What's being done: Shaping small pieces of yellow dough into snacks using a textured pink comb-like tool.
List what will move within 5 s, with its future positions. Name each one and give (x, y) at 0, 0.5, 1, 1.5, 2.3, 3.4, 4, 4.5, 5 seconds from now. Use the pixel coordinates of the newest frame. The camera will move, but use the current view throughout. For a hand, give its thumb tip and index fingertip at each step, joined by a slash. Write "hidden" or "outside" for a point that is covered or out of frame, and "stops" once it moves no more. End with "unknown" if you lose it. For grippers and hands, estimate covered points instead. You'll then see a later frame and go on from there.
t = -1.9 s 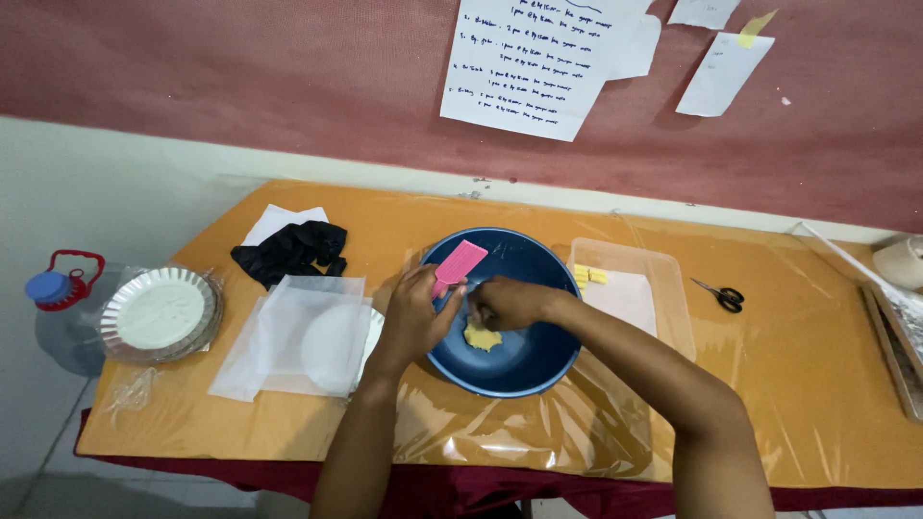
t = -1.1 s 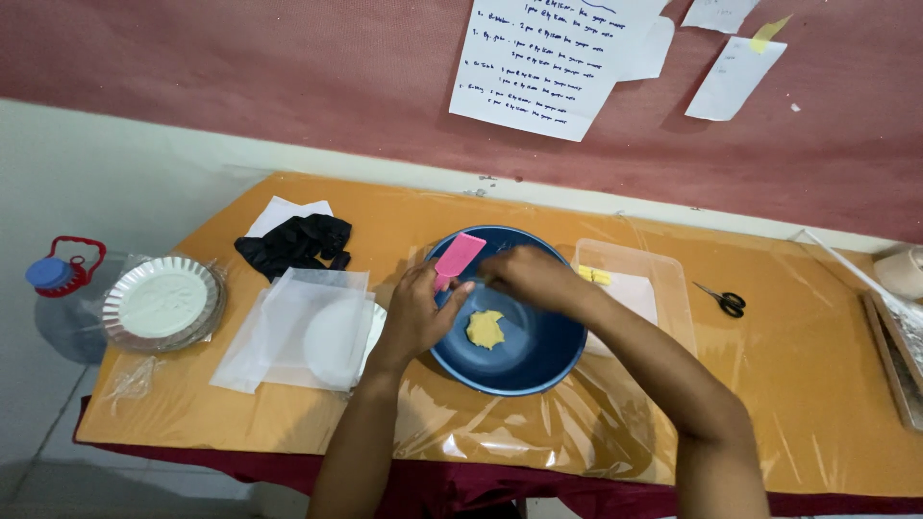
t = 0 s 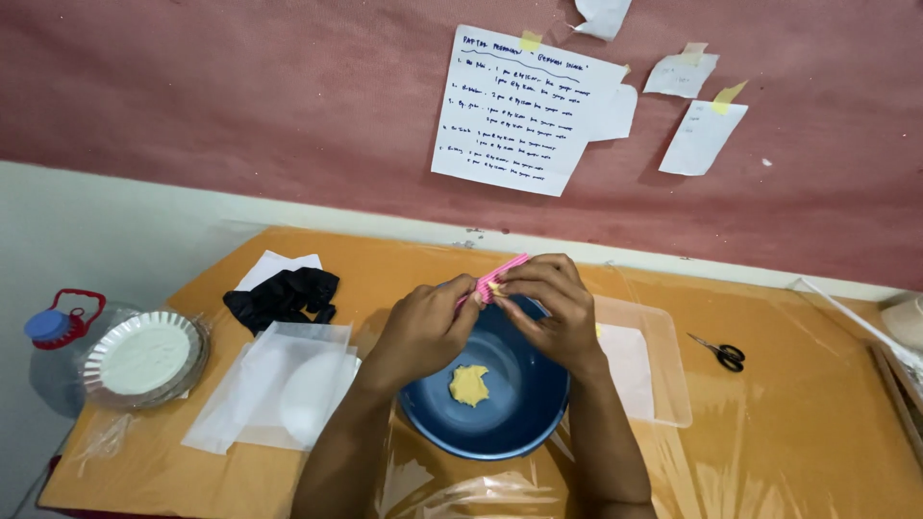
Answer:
pink ridged comb-like tool: (499, 272) (502, 274) (514, 281) (520, 282) (533, 286) (535, 286) (526, 272) stops
small piece of yellow dough: (495, 288) (492, 287) (502, 294) (511, 294) (521, 294) (520, 301) (518, 285) stops
left hand: (474, 299)/(473, 311) (476, 303)/(475, 311) (481, 300)/(488, 311) (487, 311)/(488, 311) (498, 317)/(497, 331) (499, 318)/(497, 331) (495, 308)/(490, 306) (501, 303)/(500, 282) (499, 303)/(498, 283)
right hand: (493, 294)/(497, 290) (494, 293)/(491, 294) (498, 292)/(531, 272) (510, 293)/(497, 307) (515, 287)/(500, 317) (528, 290)/(506, 318) (505, 284)/(499, 277) (507, 284)/(501, 262) (501, 291)/(504, 257)

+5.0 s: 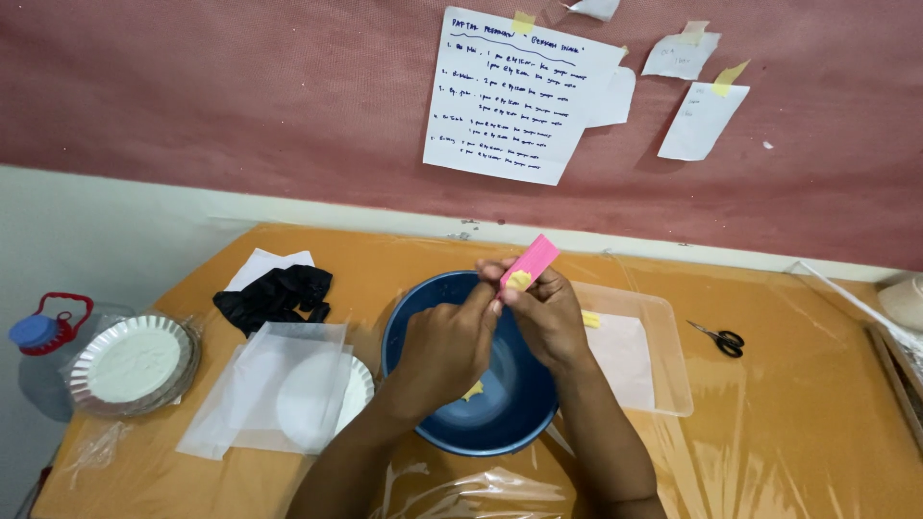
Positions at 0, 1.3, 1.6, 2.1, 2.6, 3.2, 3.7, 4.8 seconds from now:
pink ridged comb-like tool: (529, 265) (531, 269) (534, 273) (530, 270) (530, 274) (450, 218) (452, 228) (458, 230)
large lump of yellow dough: (473, 389) (473, 389) (473, 389) (473, 389) (473, 389) (473, 389) (473, 389) (465, 351)
small piece of yellow dough: (519, 280) (524, 278) (524, 283) (519, 279) (518, 287) (443, 233) (447, 242) (451, 243)
left hand: (496, 303)/(495, 281) (496, 304)/(494, 302) (497, 302)/(493, 299) (495, 305)/(494, 306) (494, 304)/(491, 299) (422, 270)/(431, 279) (420, 272)/(432, 281) (424, 272)/(435, 289)
right hand: (498, 289)/(500, 254) (511, 278)/(507, 265) (515, 276)/(507, 268) (512, 277)/(508, 258) (523, 273)/(512, 266) (492, 354)/(483, 344) (474, 360)/(470, 351) (476, 368)/(473, 365)

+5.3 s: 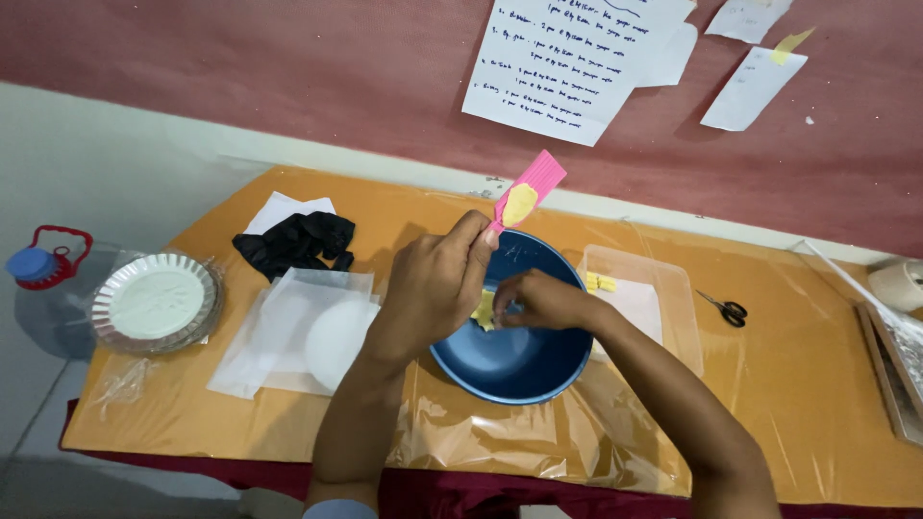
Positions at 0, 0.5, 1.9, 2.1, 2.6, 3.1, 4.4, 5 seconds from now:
pink ridged comb-like tool: (528, 190) (523, 227) (566, 256) (567, 258) (571, 254) (575, 256) (523, 216) (518, 216)
small piece of yellow dough: (519, 203) (516, 235) (556, 263) (558, 263) (564, 259) (566, 264) (527, 221) (521, 220)
left hand: (490, 227)/(491, 248) (488, 255)/(481, 266) (531, 272)/(535, 280) (528, 273)/(536, 282) (539, 267)/(533, 289) (544, 272)/(539, 293) (534, 239)/(533, 214) (551, 236)/(533, 217)
right hand: (497, 325)/(493, 322) (557, 264)/(572, 250) (566, 242)/(554, 270) (567, 241)/(557, 271) (562, 253)/(545, 271) (578, 246)/(557, 269) (543, 265)/(532, 263) (541, 261)/(525, 267)

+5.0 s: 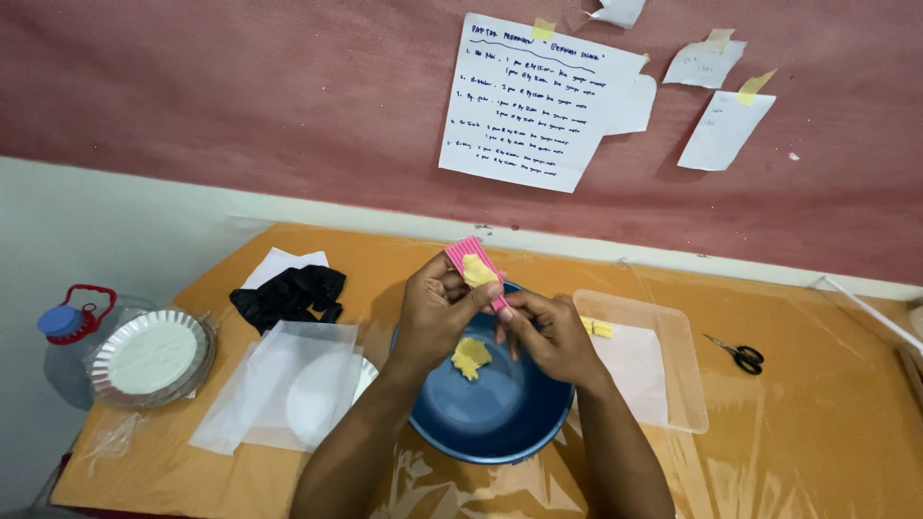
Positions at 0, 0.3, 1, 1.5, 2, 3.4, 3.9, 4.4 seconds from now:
pink ridged comb-like tool: (476, 267) (473, 267) (469, 273) (464, 287) stops
small piece of yellow dough: (479, 271) (478, 271) (470, 276) (465, 290) stops
left hand: (506, 286)/(490, 267) (509, 295)/(488, 264) (499, 286)/(481, 269) (491, 292)/(476, 284) (485, 283)/(473, 268) (475, 277)/(462, 253) (466, 272)/(457, 257) (452, 258)/(458, 248)

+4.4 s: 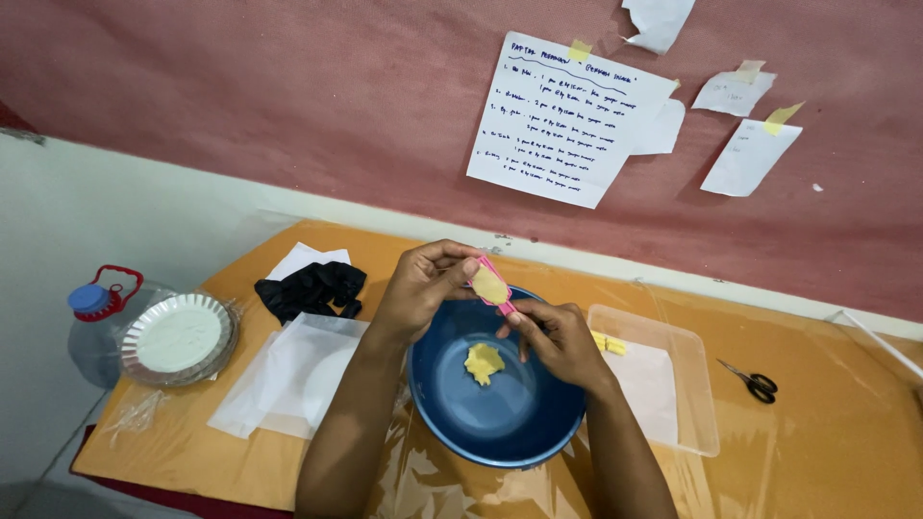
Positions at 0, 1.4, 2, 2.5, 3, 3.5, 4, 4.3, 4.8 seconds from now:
pink ridged comb-like tool: (489, 283) (487, 282) (485, 284) (484, 284) (490, 272) (489, 274) (488, 274) (489, 272) (498, 266)
small piece of yellow dough: (489, 285) (490, 287) (488, 288) (484, 287) (492, 271) (489, 269) (488, 269) (489, 269) (498, 263)
left hand: (479, 261)/(484, 252) (491, 278)/(485, 252) (487, 271)/(482, 256) (477, 261)/(475, 256) (497, 273)/(496, 270) (504, 281)/(501, 273) (508, 291)/(502, 277) (512, 293)/(505, 279) (515, 294)/(500, 256)

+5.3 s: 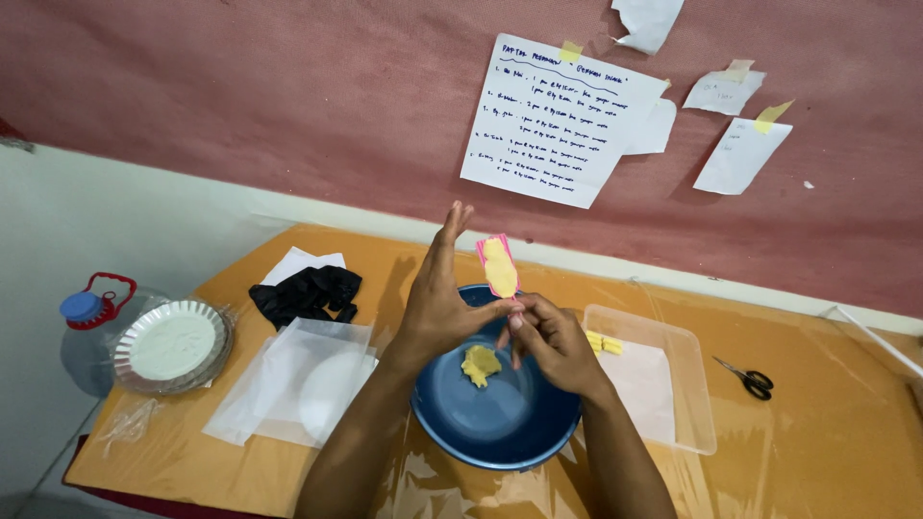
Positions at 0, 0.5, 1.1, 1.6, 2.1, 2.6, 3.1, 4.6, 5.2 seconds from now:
pink ridged comb-like tool: (498, 268) (491, 273) (480, 281) (530, 247) (517, 260) (505, 322) (493, 315) (490, 288) (496, 286)
small piece of yellow dough: (499, 267) (492, 271) (478, 272) (532, 238) (524, 259) (517, 324) (509, 314) (622, 274) (614, 346)
left hand: (520, 309)/(454, 202) (517, 320)/(455, 205) (497, 289)/(426, 192) (521, 296)/(518, 286) (487, 282)/(489, 277) (456, 329)/(482, 300) (455, 320)/(468, 300) (446, 303)/(456, 294) (449, 296)/(460, 298)
right hand: (513, 319)/(496, 313) (511, 325)/(493, 315) (503, 331)/(485, 320) (527, 298)/(512, 289) (533, 300)/(544, 290) (483, 335)/(521, 259) (496, 323)/(533, 259) (639, 269)/(626, 264) (620, 359)/(619, 348)

